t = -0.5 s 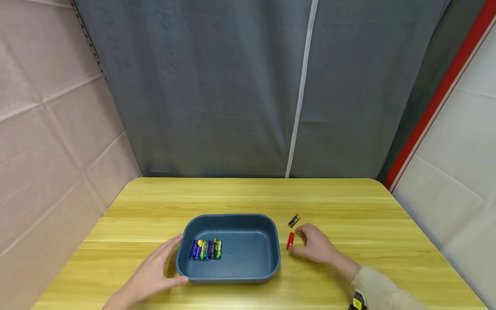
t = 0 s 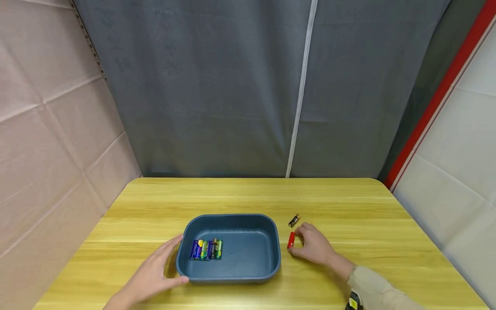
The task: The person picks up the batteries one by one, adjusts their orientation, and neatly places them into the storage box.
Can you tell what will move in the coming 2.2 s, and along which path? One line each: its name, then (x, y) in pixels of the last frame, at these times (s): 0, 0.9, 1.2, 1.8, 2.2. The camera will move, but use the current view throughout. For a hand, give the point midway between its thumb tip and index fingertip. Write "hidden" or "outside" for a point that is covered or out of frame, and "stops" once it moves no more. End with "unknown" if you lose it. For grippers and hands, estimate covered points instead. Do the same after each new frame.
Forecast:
red battery: (291, 240) (293, 233) (288, 230) (255, 225) (234, 229)
right hand: (292, 247) (293, 239) (287, 236) (254, 229) (233, 233)

